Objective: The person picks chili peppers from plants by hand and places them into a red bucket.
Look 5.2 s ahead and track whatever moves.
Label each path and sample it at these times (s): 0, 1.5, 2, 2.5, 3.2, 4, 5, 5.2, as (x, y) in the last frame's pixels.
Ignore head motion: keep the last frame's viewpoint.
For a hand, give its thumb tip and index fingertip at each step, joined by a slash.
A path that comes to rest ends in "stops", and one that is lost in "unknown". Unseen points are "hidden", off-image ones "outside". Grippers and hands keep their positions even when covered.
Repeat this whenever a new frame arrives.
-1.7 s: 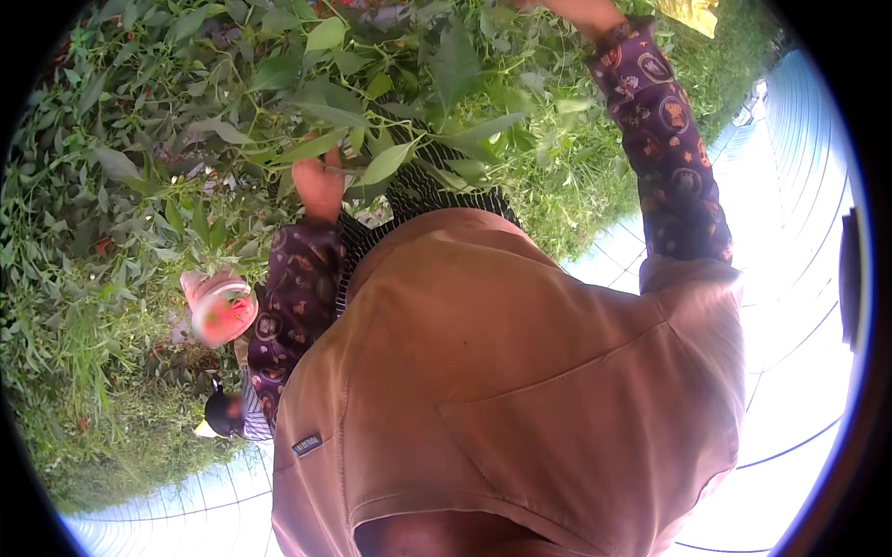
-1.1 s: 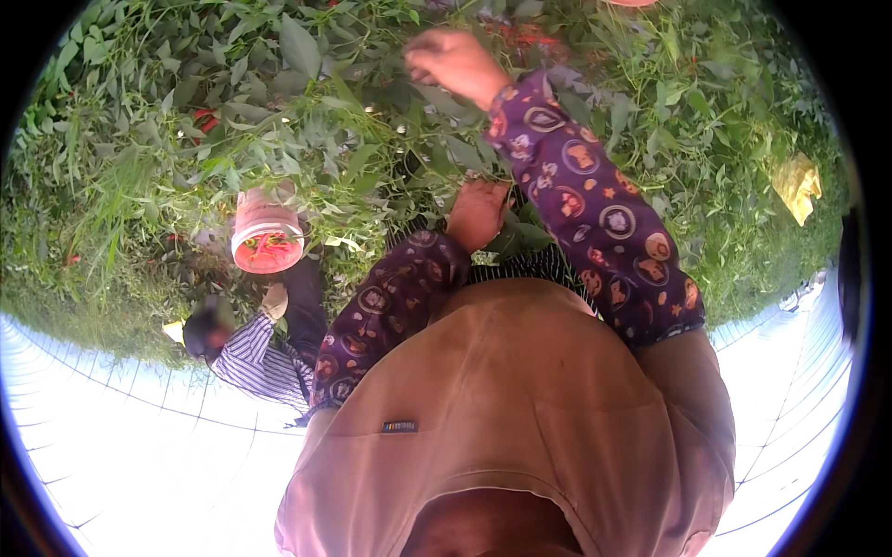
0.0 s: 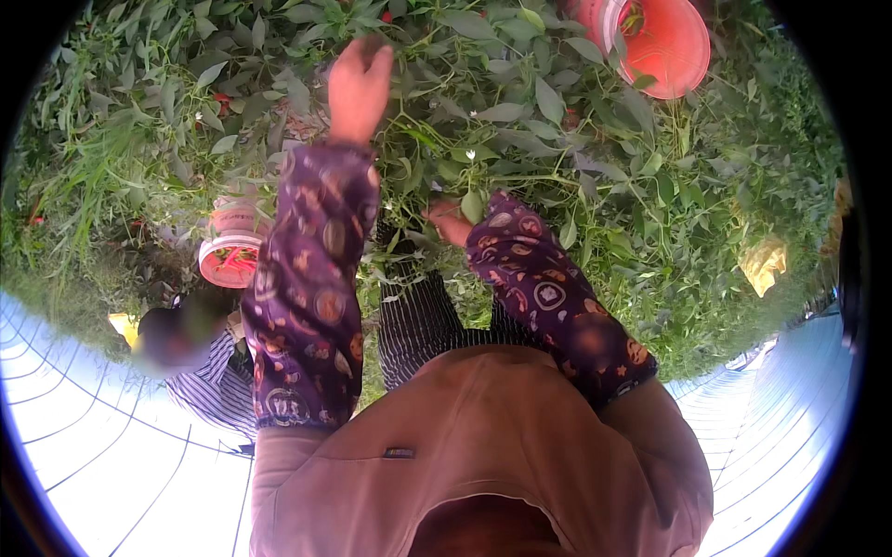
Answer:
leafy chili branch: hidden hidden hidden hidden hidden (540, 70) (391, 121) (400, 141)
red chili pepper: hidden hidden hidden hidden hidden hidden (476, 142) (495, 177)
left hand: (387, 47)/(380, 40) (365, 46)/(353, 20) (412, 36)/(386, 23) (408, 129)/(405, 115) (428, 136)/(425, 124) (549, 36)/(541, 49) (341, 149)/(356, 153) (350, 208)/(369, 186)
right hand: (444, 217)/(431, 203) (501, 208)/(502, 199) (499, 192)/(503, 180) (538, 112)/(544, 105) (473, 56)/(474, 43) (471, 111)/(483, 90) (453, 178)/(444, 163) (467, 189)/(461, 176)

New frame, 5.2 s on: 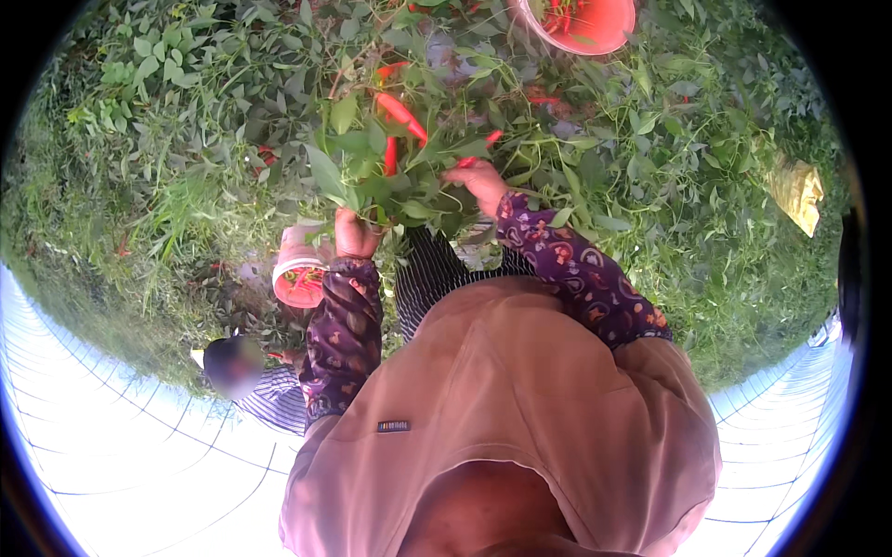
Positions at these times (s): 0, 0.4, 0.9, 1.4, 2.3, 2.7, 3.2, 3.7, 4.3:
leafy chili branch: (383, 150) (387, 185) (366, 204) (348, 217) (266, 244) (255, 301) (280, 330) (270, 331) (222, 403)
red chili pepper: (467, 162) (471, 223) (504, 195) hidden hidden hidden hidden hidden hidden
handful of red and orange chilies: hidden hidden (365, 186) (359, 191) (245, 285) (216, 288) (247, 287) (244, 269) (228, 319)
left hand: (354, 198)/(368, 184) (399, 238)/(398, 232) (381, 247)/(374, 243) (381, 258)/(375, 252) (274, 278)/(272, 266) (273, 317)/(276, 305) (287, 379)/(306, 366) (280, 371)/(277, 369) (229, 422)/(217, 411)
right hand: (446, 175)/(443, 168) (454, 217)/(444, 197) (493, 209)/(474, 170) (357, 220)/(366, 222) (233, 284)/(249, 280) (234, 307)/(235, 295) (257, 298)/(257, 294) (250, 280)/(249, 270) (224, 326)/(228, 317)

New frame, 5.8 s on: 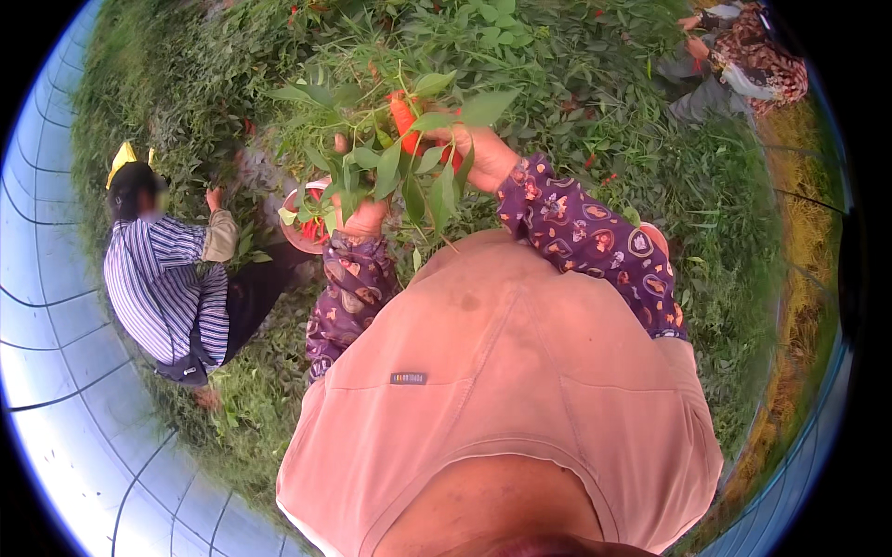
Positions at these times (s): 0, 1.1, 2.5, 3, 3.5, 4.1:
leafy chili branch: (390, 139) (399, 147) (414, 161) (420, 174) (409, 178) (361, 196)
handful of red and orange chilies: (453, 153) (467, 152) (433, 125) (552, 91) (436, 152) (508, 171)
red chili pepper: hidden (408, 136) (401, 180) (389, 184) (404, 160) (334, 216)
left hand: (342, 154)/(358, 131) (373, 143)/(348, 92) (405, 137)/(415, 142) (381, 136)/(383, 153) (386, 127)/(397, 136) (317, 201)/(324, 198)
right hand: (430, 126)/(415, 119) (448, 143)/(445, 140) (443, 132)/(444, 112) (553, 79)/(552, 83) (446, 167)/(447, 148) (525, 177)/(529, 174)

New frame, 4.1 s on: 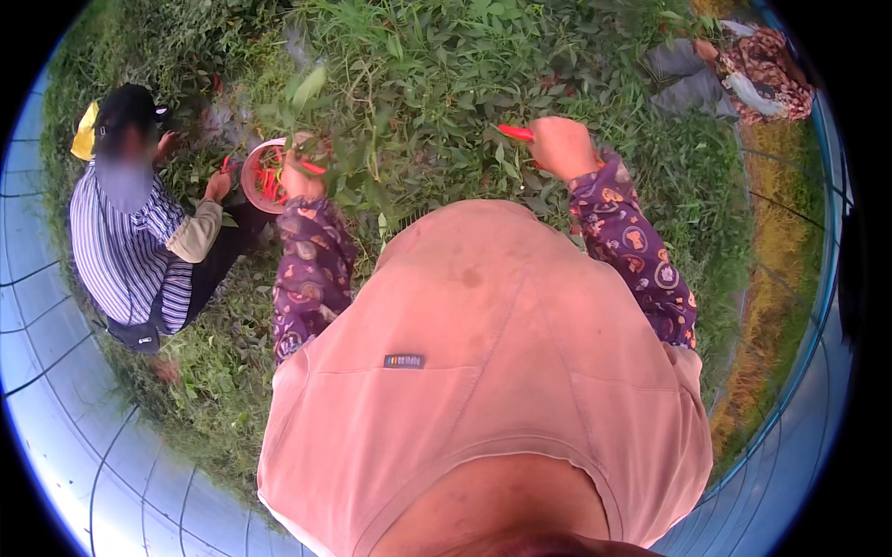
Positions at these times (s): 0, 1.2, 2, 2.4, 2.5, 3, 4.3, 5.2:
handful of red and orange chilies: (519, 132) (685, 271) hidden hidden hidden hidden hidden hidden
pair of red chilies: hidden hidden hidden hidden hidden hidden (537, 208) (601, 239)
left hand: (291, 149)/(300, 147) (350, 192)/(351, 192) (492, 231)/(485, 231) (495, 208)/(492, 210) (500, 192)/(498, 194) (551, 145)/(542, 135) (513, 195)/(519, 186) (518, 202)/(524, 198)
right hand: (537, 141)/(541, 139) (686, 279)/(694, 281) (577, 246)/(581, 233) (544, 294)/(545, 293) (540, 293)/(540, 292) (516, 296)/(517, 297) (585, 215)/(583, 214) (585, 234)/(587, 232)

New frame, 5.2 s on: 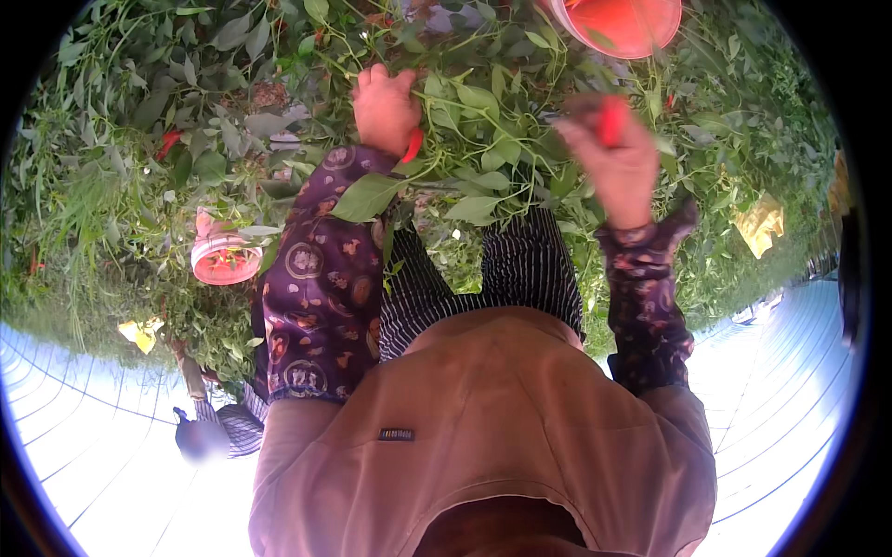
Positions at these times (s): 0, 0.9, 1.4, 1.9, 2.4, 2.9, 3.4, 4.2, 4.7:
pair of red chilies: (610, 121) (674, 88) (514, 80) (682, 49) hidden hidden hidden hidden hidden
forked leafy chili stem: hidden hidden hidden hidden hidden hidden outside outside (437, 13)
left hand: (409, 97)/(413, 79) (423, 147)/(427, 136) (480, 126)/(443, 74) (479, 120)/(470, 116) (484, 127)/(486, 116) (452, 79)/(440, 65) (468, 93)/(458, 68) (458, 84)/(448, 67) (461, 71)/(450, 53)
right hand: (562, 127)/(567, 110) (687, 73)/(660, 62) (522, 63)/(507, 71) (656, 28)/(655, 35) outside (451, 9)/(455, 5) outside outside (452, 77)/(451, 71)

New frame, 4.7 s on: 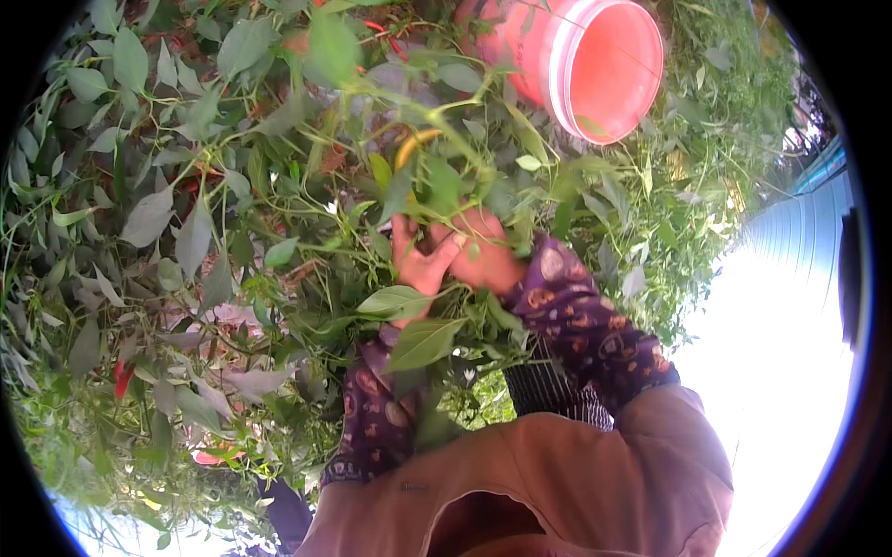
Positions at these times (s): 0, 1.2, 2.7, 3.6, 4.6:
yellow chili pepper: (411, 143) (655, 165) hidden hidden hidden
forked leafy chili stem: (397, 139) (326, 232) (349, 227) (440, 246) (430, 250)
left hand: (452, 231)/(428, 200) (395, 222)/(400, 216) (424, 247)/(441, 253) (470, 290)/(479, 262) (475, 261)/(465, 248)
right hand: (436, 231)/(432, 221) (634, 148)/(645, 142) (566, 162)/(533, 161) (515, 192)/(509, 198) (663, 86)/(674, 80)

